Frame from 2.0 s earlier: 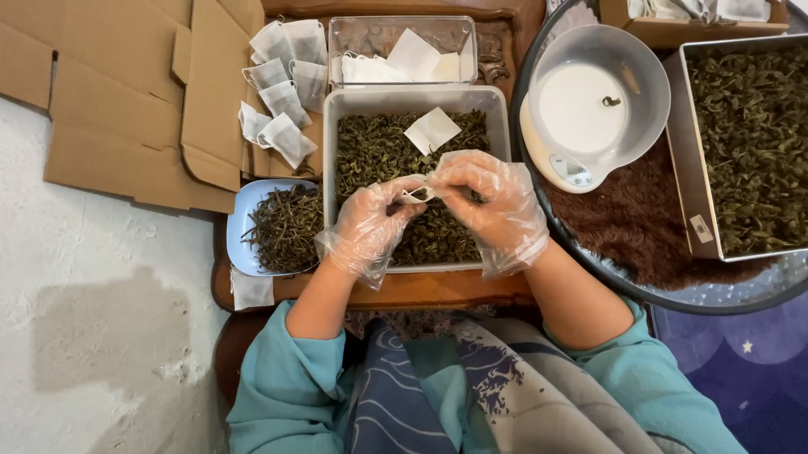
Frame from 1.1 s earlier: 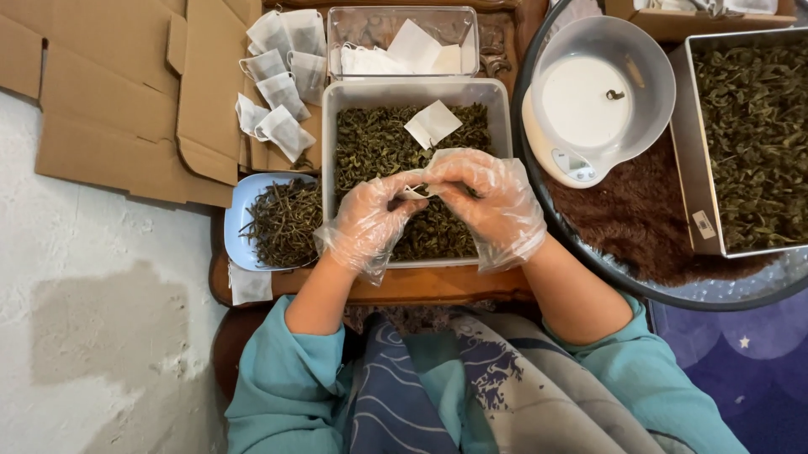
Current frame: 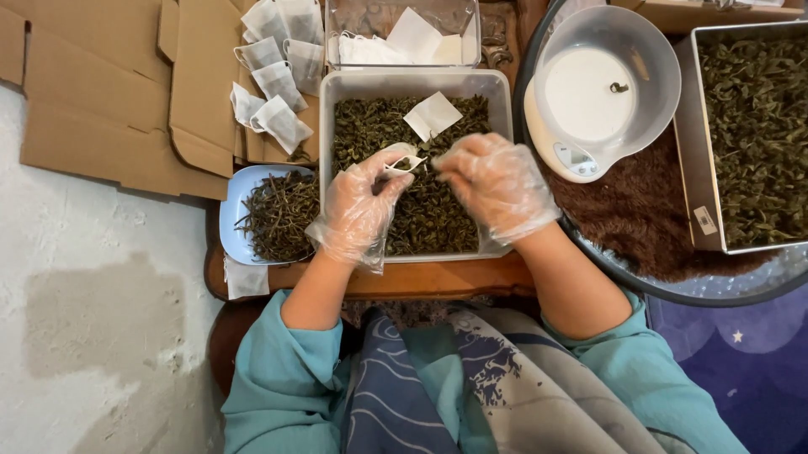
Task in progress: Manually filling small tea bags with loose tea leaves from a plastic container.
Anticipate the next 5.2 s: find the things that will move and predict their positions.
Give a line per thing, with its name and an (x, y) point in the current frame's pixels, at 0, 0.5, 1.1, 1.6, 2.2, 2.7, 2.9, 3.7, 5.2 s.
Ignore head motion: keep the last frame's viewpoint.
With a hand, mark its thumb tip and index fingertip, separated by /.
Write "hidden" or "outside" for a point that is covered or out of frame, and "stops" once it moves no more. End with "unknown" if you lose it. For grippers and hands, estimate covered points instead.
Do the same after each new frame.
white drawstring tea bag: (403, 161) (397, 159) (400, 162) (401, 162) (400, 160) (402, 162) (403, 160) (413, 176) (417, 176)
left hand: (412, 177)/(410, 156) (407, 170)/(404, 150) (407, 176)/(404, 157) (407, 177)/(404, 158) (405, 175)/(401, 156) (407, 177)/(405, 157) (410, 175)/(407, 154) (425, 187)/(431, 165) (434, 196)/(430, 177)
right hand: (441, 168)/(441, 170) (422, 206)/(427, 193) (435, 209)/(439, 195) (458, 186)/(449, 181) (465, 156)/(459, 162) (440, 181)/(447, 170) (437, 166)/(440, 165) (432, 174)/(435, 169) (429, 176)/(434, 172)

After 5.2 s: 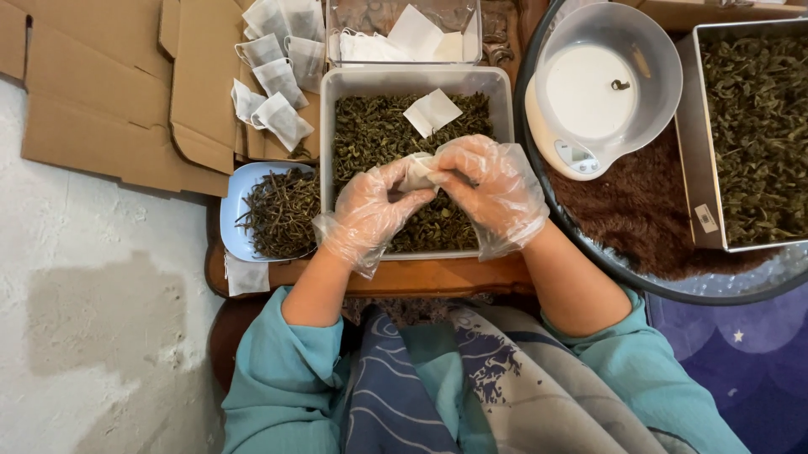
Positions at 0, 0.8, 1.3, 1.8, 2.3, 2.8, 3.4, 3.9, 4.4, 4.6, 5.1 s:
white drawstring tea bag: (418, 173) (418, 184) (403, 160) (396, 154) (397, 156) (413, 172) (409, 173) (421, 172) (419, 185) (425, 186) (431, 180)
left hand: (435, 194)/(431, 175) (423, 171)/(421, 166) (413, 172)/(407, 157) (406, 167)/(391, 157) (408, 165)/(394, 155) (423, 184)/(420, 161) (424, 181)/(421, 163) (433, 179)/(428, 169) (418, 164)/(417, 159) (416, 160)/(418, 156) (410, 163)/(405, 161)
right hand: (430, 173)/(435, 169) (430, 171)/(432, 155) (427, 158)/(429, 145) (441, 199)/(444, 180) (435, 175)/(439, 172) (435, 158)/(433, 157) (420, 178)/(424, 173) (421, 177)/(427, 161) (426, 175)/(423, 143) (417, 183)/(416, 133) (421, 191)/(415, 139)

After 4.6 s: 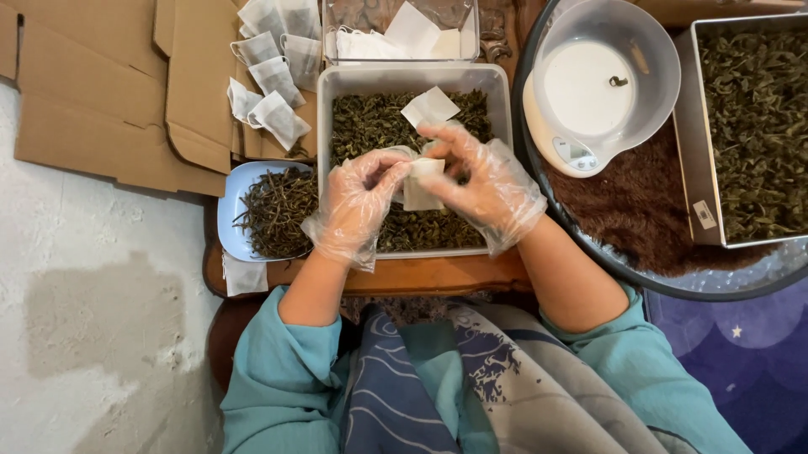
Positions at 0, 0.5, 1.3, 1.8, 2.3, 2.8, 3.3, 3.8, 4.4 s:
white drawstring tea bag: (423, 184) (428, 177) (416, 186) (423, 188) (284, 105) (253, 120) (265, 126) stops
left hand: (414, 158)/(415, 154) (407, 161)/(403, 159) (423, 176)/(420, 176) (433, 191)/(426, 169) (294, 114)/(267, 110) (266, 119)/(258, 122) (251, 125)/(219, 98) (390, 152)/(377, 128) (388, 156)/(376, 131)
right hand: (415, 181)/(413, 131) (418, 190)/(413, 137) (424, 183)/(420, 180) (426, 176)/(422, 170) (432, 160)/(427, 153) (434, 158)/(428, 150) (433, 169)/(438, 145) (423, 190)/(425, 129) (423, 194)/(423, 129)

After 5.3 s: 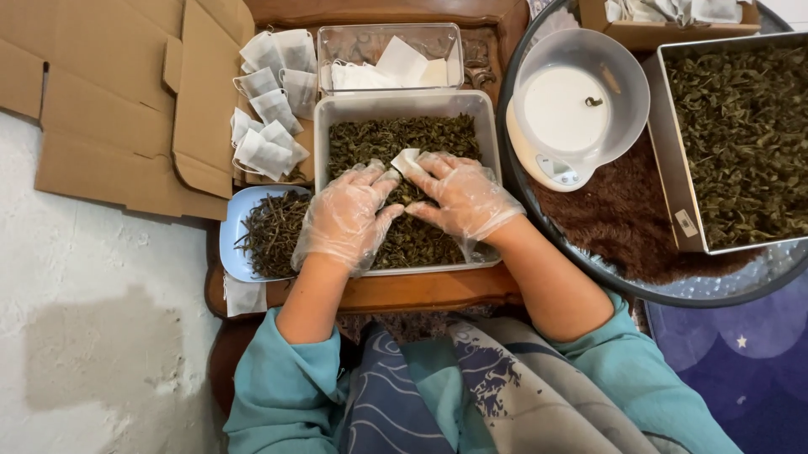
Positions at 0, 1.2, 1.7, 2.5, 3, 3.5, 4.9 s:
white drawstring tea bag: (408, 164) (389, 160) (411, 174) (404, 191) (406, 195) (407, 205) (405, 211)
left hand: (398, 209)/(394, 181) (389, 175)/(379, 175) (406, 182)/(401, 173) (396, 188)/(392, 166) (401, 186)/(401, 176) (405, 189)/(408, 182) (410, 191)/(408, 189)
right hand: (408, 212)/(405, 172) (420, 185)/(415, 167) (424, 189)/(422, 175) (432, 174)/(399, 176) (415, 191)/(410, 181) (417, 190)/(412, 185) (415, 195)/(418, 193)

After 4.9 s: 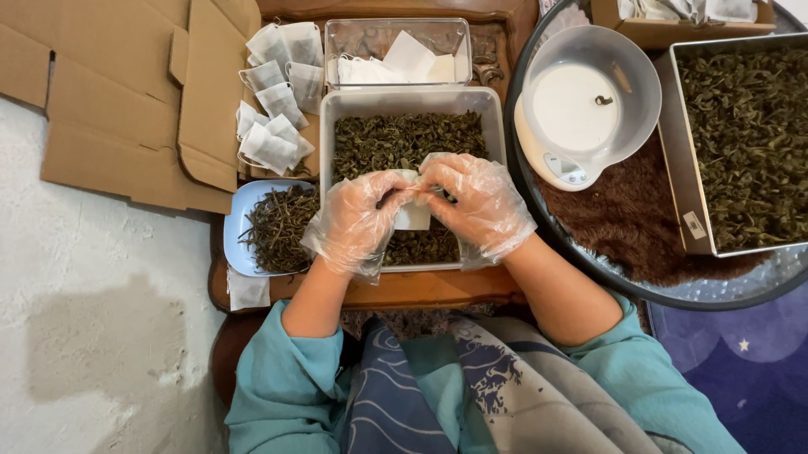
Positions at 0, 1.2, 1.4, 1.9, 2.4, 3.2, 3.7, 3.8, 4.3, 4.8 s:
white drawstring tea bag: (412, 208) (422, 183) (426, 167) (410, 173) (409, 172) (412, 185) (404, 173) (397, 170) (422, 174) (411, 211)
left hand: (417, 188)/(414, 185) (413, 184)/(407, 182) (415, 179)/(415, 184) (419, 183)/(414, 181) (417, 185)/(412, 186) (418, 192)/(412, 197) (409, 184)/(408, 191) (408, 187)/(409, 191) (421, 184)/(426, 178) (435, 206)/(429, 187)
right hand: (421, 192)/(424, 190) (437, 171)/(430, 177) (440, 168)/(434, 168) (415, 183)/(412, 179) (423, 191)/(416, 187) (427, 187)/(419, 192) (422, 211)/(399, 179) (421, 217)/(405, 187) (430, 189)/(419, 176) (423, 199)/(423, 216)

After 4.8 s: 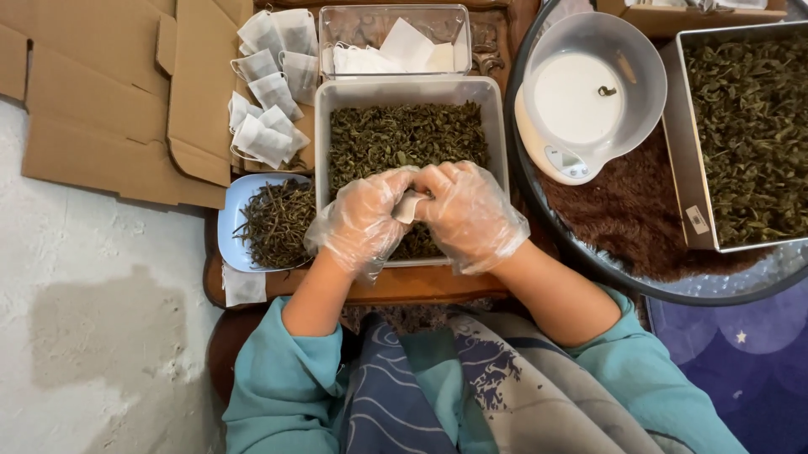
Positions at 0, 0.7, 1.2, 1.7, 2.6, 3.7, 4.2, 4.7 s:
white drawstring tea bag: (409, 206) (415, 183) (410, 180) (413, 178) (406, 180) (394, 181) stops
left hand: (433, 200)/(427, 181) (409, 183)/(409, 180) (405, 177)/(403, 177) (400, 178)/(398, 178) (423, 197)/(405, 139) (405, 185)/(400, 156) stops
right hand: (421, 193)/(421, 211) (424, 187)/(432, 194) (415, 195)/(414, 187) (426, 190)/(424, 181) (415, 196)/(411, 188) (448, 166)/(446, 155) (453, 186)/(446, 180) (442, 186)/(439, 177)

